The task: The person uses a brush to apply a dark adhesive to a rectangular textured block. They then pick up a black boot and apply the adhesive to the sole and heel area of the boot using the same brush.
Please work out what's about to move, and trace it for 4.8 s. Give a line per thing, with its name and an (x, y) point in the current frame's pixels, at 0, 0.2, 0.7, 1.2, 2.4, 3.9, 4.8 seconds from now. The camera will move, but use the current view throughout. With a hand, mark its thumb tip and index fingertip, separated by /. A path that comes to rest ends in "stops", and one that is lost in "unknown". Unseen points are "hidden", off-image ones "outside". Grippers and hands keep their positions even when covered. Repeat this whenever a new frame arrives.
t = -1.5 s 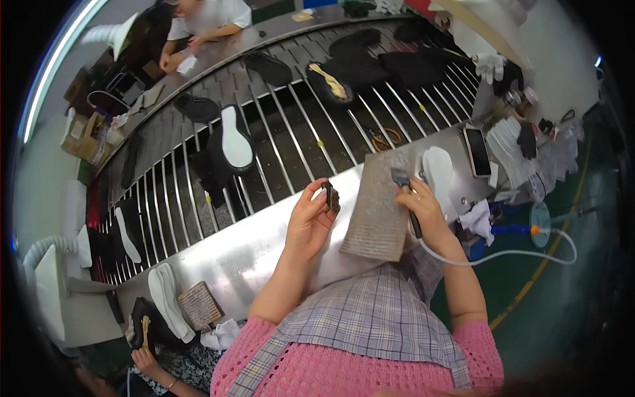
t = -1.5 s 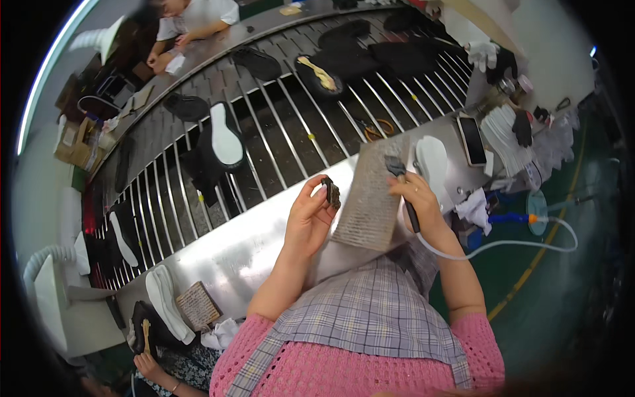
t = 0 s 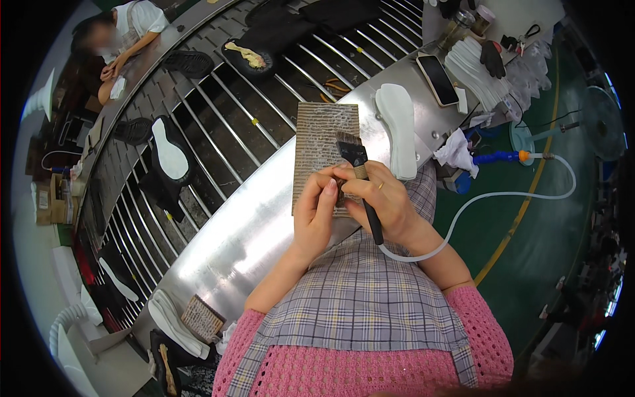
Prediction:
black glue brush with hose: (365, 189) (368, 185) (370, 181) (373, 177) (400, 182) (408, 156) (413, 155)
small black brush head: (340, 191) (343, 190) (348, 186) (351, 180) (354, 165) (361, 147) (360, 140)
left hand: (331, 185)/(340, 188) (331, 181)/(343, 183) (338, 175)/(351, 174) (336, 170)/(350, 166) (345, 158)/(349, 164) (351, 138)/(357, 147) (349, 133)/(363, 136)
right hand: (348, 202)/(348, 186) (350, 200)/(349, 179) (355, 195)/(350, 173) (358, 192)/(354, 169) (386, 174)/(392, 173) (397, 147)/(400, 145) (409, 154)/(408, 148)

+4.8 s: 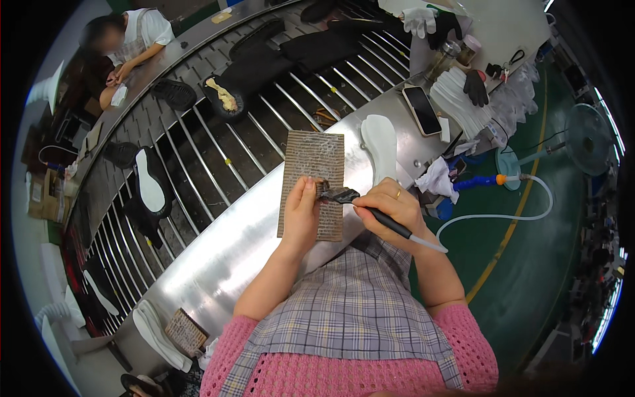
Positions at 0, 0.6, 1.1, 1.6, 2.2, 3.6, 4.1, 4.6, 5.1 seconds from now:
black glue brush with hose: (366, 207) (374, 197) (369, 201) (380, 191) (382, 200) (391, 181) (391, 187) (388, 193) (379, 205)
small black brush head: (320, 188) (331, 187) (333, 184) (337, 187) (333, 182) (349, 184) (344, 181) (342, 175) (339, 170)
left hand: (310, 180)/(324, 183) (321, 180)/(327, 185) (324, 177)/(327, 182) (328, 178)/(330, 183) (322, 174)/(330, 176) (341, 175)/(342, 180) (335, 171)/(337, 176) (331, 168)/(337, 176) (328, 165)/(333, 172)
right hand: (364, 206)/(361, 202) (362, 193)/(364, 186) (356, 197)/(362, 190) (368, 192)/(371, 183) (372, 200)/(374, 193) (376, 175)/(380, 174) (381, 189)/(384, 183) (376, 191)/(379, 184) (368, 199)/(372, 192)

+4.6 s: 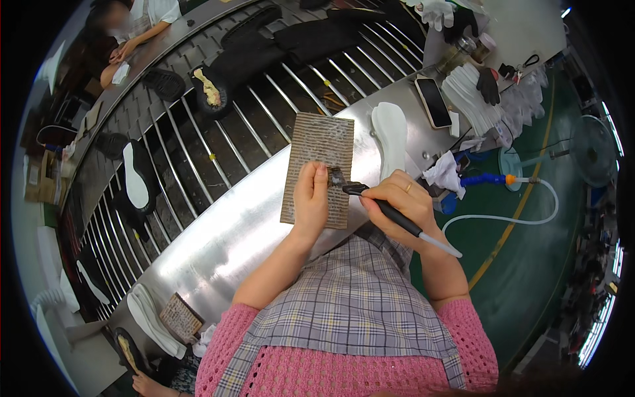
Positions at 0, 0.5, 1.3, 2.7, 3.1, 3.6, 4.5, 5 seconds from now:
black glue brush with hose: (379, 204) (368, 217) (366, 213) (409, 174) (393, 184) (414, 175) stops
small black brush head: (332, 176) (330, 170) (336, 170) (355, 176) (352, 171) (357, 172) (372, 170) (370, 165)
left hand: (321, 168)/(327, 176) (317, 164)/(323, 172) (323, 160)/(330, 171) (346, 168)/(347, 172) (343, 162)/(349, 169) (348, 162)/(350, 167) (363, 157)/(365, 165) (360, 154)/(364, 161)
right hand: (366, 202)/(369, 195) (357, 209)/(361, 203) (357, 209)/(359, 201) (396, 157)/(395, 165) (381, 177)/(388, 174) (402, 171)/(402, 167) stops

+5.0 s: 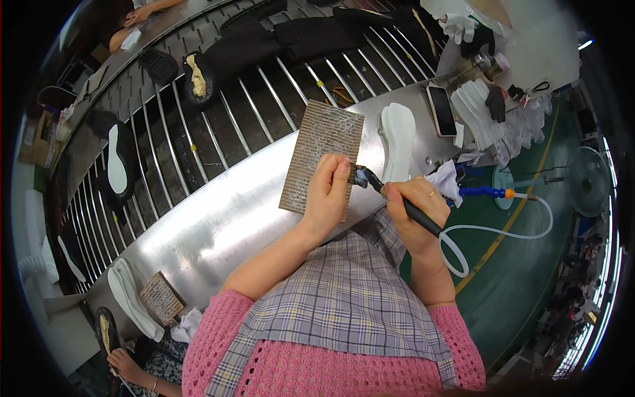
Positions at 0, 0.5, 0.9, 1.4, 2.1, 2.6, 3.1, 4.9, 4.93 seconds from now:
black glue brush with hose: (398, 200) (408, 190) (411, 189) (416, 186) (409, 190) (422, 183) (405, 193) (443, 176) (444, 176)
small black brush head: (355, 176) (359, 179) (359, 176) (364, 177) (360, 170) (363, 168) (362, 163) (374, 152) (374, 152)
left hand: (346, 163)/(349, 170) (351, 165)/(352, 171) (351, 163)/(351, 168) (357, 163)/(357, 167) (354, 155)/(354, 168) (355, 154)/(355, 167) (354, 147)/(365, 158) (370, 162)/(352, 149) (371, 162)/(353, 149)
right hand: (387, 187)/(392, 189) (399, 177)/(401, 182) (401, 180)/(405, 181) (402, 175)/(408, 178) (400, 181)/(406, 183) (410, 171)/(413, 175) (394, 182)/(400, 180) (432, 166)/(440, 163) (431, 167)/(439, 165)

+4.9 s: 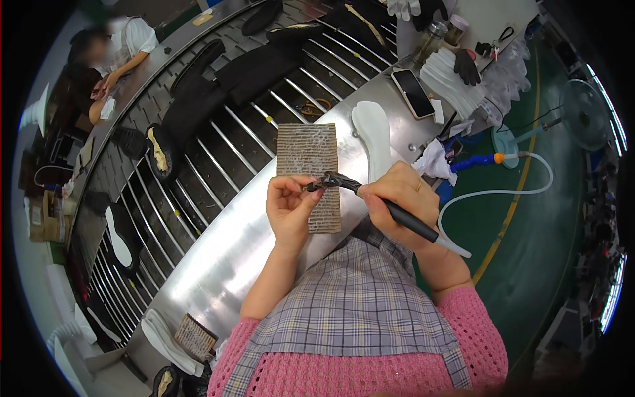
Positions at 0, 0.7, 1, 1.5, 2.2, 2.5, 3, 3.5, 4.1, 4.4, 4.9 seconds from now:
black glue brush with hose: (379, 200) (389, 195) (378, 208) (396, 194) (382, 199) (386, 198) (411, 168) (410, 159) (403, 168) (409, 149) (411, 145)
small black brush head: (319, 184) (327, 182) (330, 177) (334, 175) (339, 169) (337, 167) (343, 168) (349, 169) (348, 160) (348, 157) (351, 154)
left hand: (319, 194)/(296, 188) (326, 191)/(302, 191) (327, 189)/(301, 190) (332, 186)/(305, 188) (335, 183)/(309, 180) (333, 180)/(306, 180) (341, 178)/(314, 178) (346, 179)/(319, 178) (342, 171)/(318, 175) (344, 166)/(316, 169) (345, 160)/(316, 161)
right hand: (364, 194)/(369, 191) (379, 191)/(380, 187) (366, 204)/(367, 198) (381, 194)/(385, 186) (369, 194)/(372, 187) (373, 194)/(375, 186) (406, 161)/(405, 161) (396, 152)/(397, 152) (390, 160)/(391, 161) (397, 137)/(393, 146) (398, 145)/(398, 139)

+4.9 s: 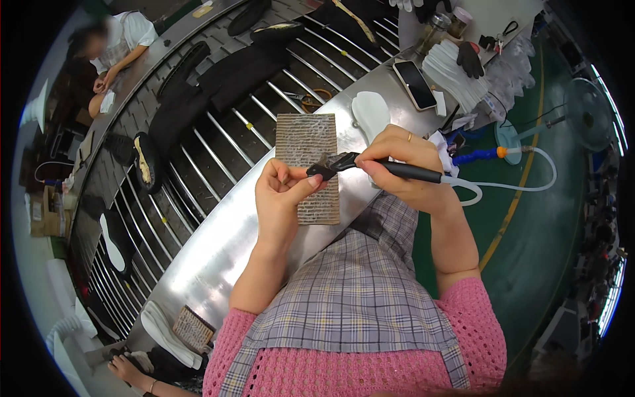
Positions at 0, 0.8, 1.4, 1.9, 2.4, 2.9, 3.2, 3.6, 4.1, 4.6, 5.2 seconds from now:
black glue brush with hose: (382, 166) (379, 152) (375, 163) (382, 163) (393, 144) (398, 143) (397, 157) (405, 153) (400, 173) (413, 156) (411, 139)
small black brush head: (321, 170) (317, 145) (316, 158) (311, 148) (308, 142) (325, 152) (328, 148) (340, 151) (341, 144) (345, 143) (350, 150)
left hand: (315, 177)/(285, 177) (309, 145)/(282, 138) (307, 155)/(280, 144) (299, 146)/(272, 139) (300, 150)/(294, 131) (308, 164)/(307, 159) (312, 159)/(312, 156) (320, 160)/(327, 163) (325, 154)/(327, 153) (330, 153)/(331, 153) (335, 160)/(333, 162)
right hand: (367, 166)/(367, 159) (366, 150)/(368, 146) (359, 161)/(361, 154) (366, 165)/(369, 158) (386, 133)/(376, 140) (386, 138)/(382, 137) (384, 146)/(384, 148) (390, 148)/(393, 144) (385, 168)/(395, 159) (399, 157)/(404, 145) (400, 136)/(398, 134)

